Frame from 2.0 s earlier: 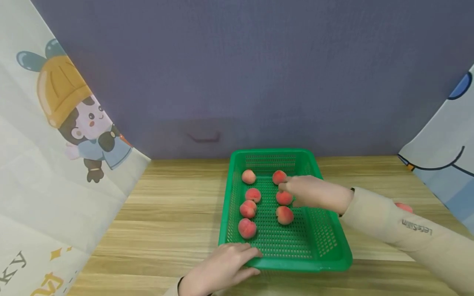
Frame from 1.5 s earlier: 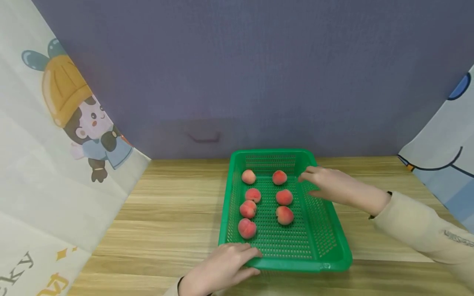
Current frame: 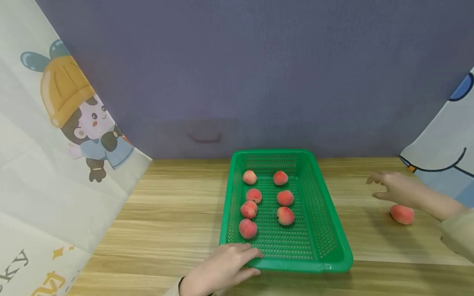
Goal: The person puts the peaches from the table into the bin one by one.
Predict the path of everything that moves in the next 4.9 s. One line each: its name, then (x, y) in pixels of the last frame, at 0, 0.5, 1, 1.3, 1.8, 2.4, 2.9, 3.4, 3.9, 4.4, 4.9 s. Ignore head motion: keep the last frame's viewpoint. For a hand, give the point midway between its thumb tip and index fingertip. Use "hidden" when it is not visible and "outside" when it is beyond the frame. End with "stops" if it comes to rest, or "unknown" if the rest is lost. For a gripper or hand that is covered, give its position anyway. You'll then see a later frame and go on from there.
pink-red peach: (402, 215) (402, 215) (402, 215) (402, 215) (402, 215) (400, 214) (399, 210) (397, 206) (396, 202) (385, 194) (377, 187)
right hand: (373, 192) (386, 198) (395, 205) (396, 206) (396, 209) (398, 212) unknown

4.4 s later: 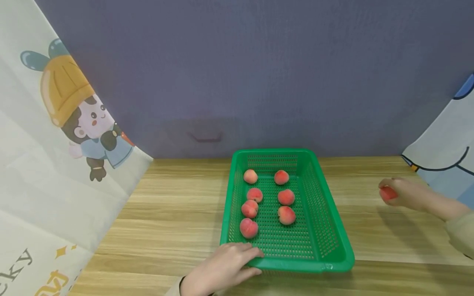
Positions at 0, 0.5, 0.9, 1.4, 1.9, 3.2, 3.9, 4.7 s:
pink-red peach: (388, 194) (380, 187) (373, 184) (365, 181) (350, 179) (307, 204) (290, 223) (287, 237)
right hand: (388, 197) (379, 190) (373, 188) (364, 184) (350, 182) (309, 207) (295, 226) (286, 240)

